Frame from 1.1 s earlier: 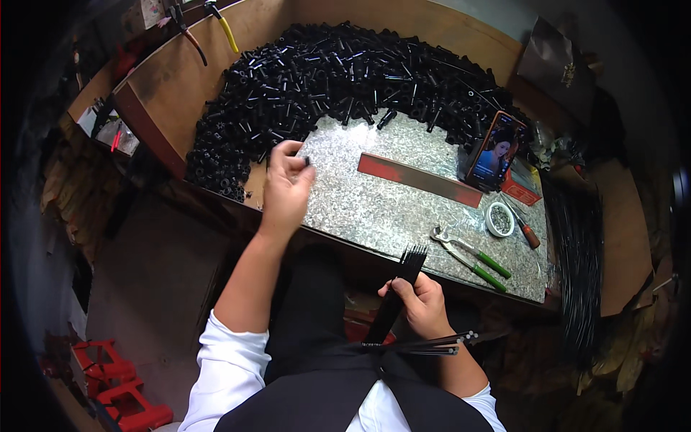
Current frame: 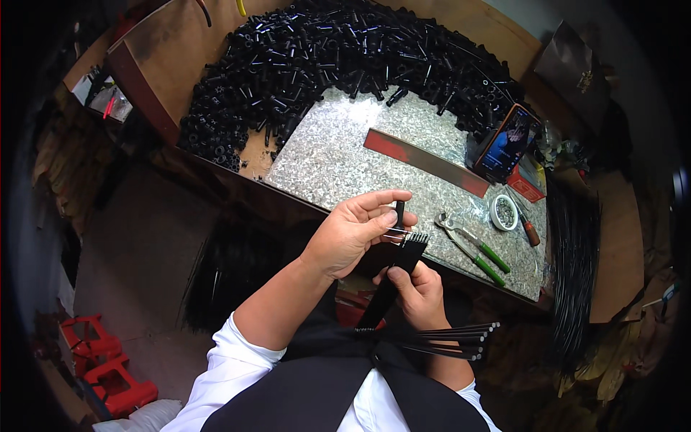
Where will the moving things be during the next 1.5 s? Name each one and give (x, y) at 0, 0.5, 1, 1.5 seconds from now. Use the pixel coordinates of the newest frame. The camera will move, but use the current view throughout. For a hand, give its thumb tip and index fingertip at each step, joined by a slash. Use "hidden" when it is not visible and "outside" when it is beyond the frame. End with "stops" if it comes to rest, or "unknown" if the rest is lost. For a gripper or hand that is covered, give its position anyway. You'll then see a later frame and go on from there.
left hand: (394, 214)/(407, 193) (394, 217)/(409, 198) (389, 227)/(406, 215) (393, 248)/(401, 226)

